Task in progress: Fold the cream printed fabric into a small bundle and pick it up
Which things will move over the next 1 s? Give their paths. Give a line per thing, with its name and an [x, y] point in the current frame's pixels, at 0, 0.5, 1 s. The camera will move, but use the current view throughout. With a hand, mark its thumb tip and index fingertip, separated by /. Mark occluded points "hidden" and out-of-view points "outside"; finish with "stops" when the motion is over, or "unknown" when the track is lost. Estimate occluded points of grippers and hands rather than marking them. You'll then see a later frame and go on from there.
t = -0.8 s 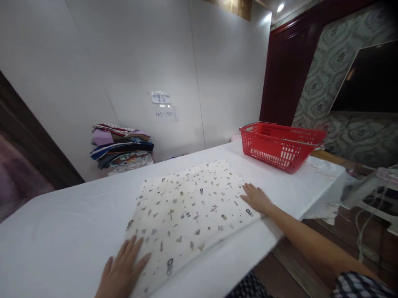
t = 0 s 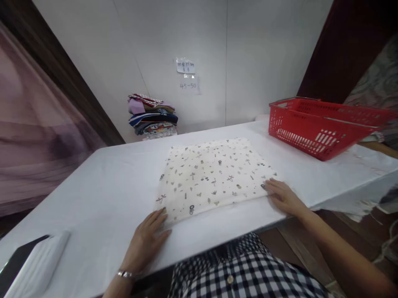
left hand: [166, 229]/[165, 216] [166, 224]/[166, 217] [155, 225]/[160, 213]
right hand: [271, 196]/[263, 186] [272, 186]/[265, 182] [274, 190]/[267, 185]

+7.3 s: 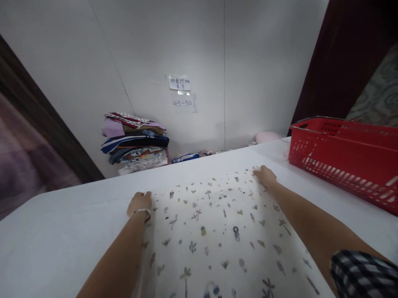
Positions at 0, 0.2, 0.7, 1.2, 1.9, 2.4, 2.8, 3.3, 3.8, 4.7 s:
cream printed fabric: [219, 236] [219, 238] [219, 239] [217, 239] [217, 239] [217, 239] [217, 239] [220, 242] [221, 243] [224, 251]
left hand: [149, 193]/[145, 195] [151, 192]/[146, 195] [160, 196]/[154, 191] [159, 218]/[152, 208] outside/[134, 266] outside outside outside outside outside
right hand: [255, 171]/[260, 171] [254, 172]/[259, 170] [255, 170]/[258, 170] [255, 190]/[256, 181] [289, 223]/[286, 207] [317, 254]/[307, 233] unknown

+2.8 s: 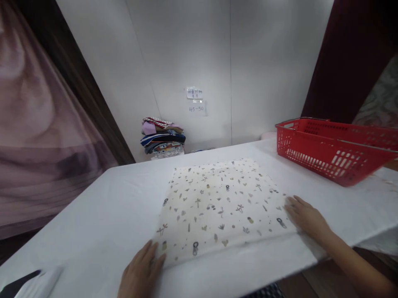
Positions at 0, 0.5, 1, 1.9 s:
left hand: [159, 258]/[156, 246] [158, 248]/[152, 262] [155, 247]/[150, 252] [155, 242]/[151, 245]

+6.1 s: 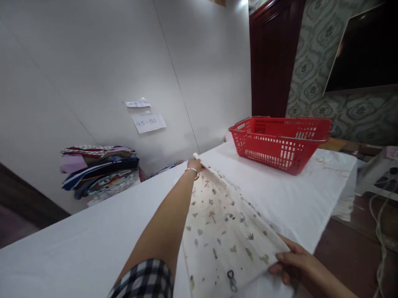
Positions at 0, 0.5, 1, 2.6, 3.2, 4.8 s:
cream printed fabric: [224, 228] [227, 222] [226, 223] [226, 219] [224, 213] [219, 232]
right hand: [275, 255]/[262, 235] [286, 243]/[279, 231] [284, 238]/[285, 227] [278, 229]/[279, 233] [267, 220]/[266, 210] [219, 175]/[220, 178]

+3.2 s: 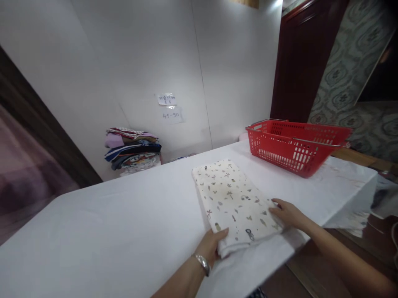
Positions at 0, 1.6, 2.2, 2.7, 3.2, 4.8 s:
cream printed fabric: [231, 199] [222, 213] [221, 214] [209, 207] [206, 201] [209, 204]
left hand: [229, 228]/[227, 225] [194, 181]/[192, 182] [193, 173]/[191, 174] [174, 182]/[176, 185] [190, 225]/[190, 226] [176, 177]/[172, 177]
right hand: [270, 207]/[270, 201] [231, 167]/[232, 169] [227, 173]/[232, 172] [214, 174]/[219, 170] [240, 208]/[241, 196] [182, 280]/[179, 283]

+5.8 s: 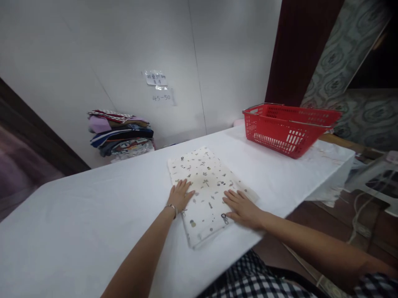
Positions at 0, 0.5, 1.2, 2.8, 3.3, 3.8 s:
cream printed fabric: [206, 187] [206, 187] [206, 186] [177, 217] [182, 206] [184, 204]
left hand: [193, 191]/[190, 183] [205, 237]/[204, 219] [197, 245]/[202, 247] [108, 251]/[96, 251] unknown
right hand: [227, 214]/[222, 199] [250, 187]/[245, 183] [246, 190]/[245, 187] [209, 164]/[214, 160] [237, 177]/[238, 174] [210, 159]/[212, 162]

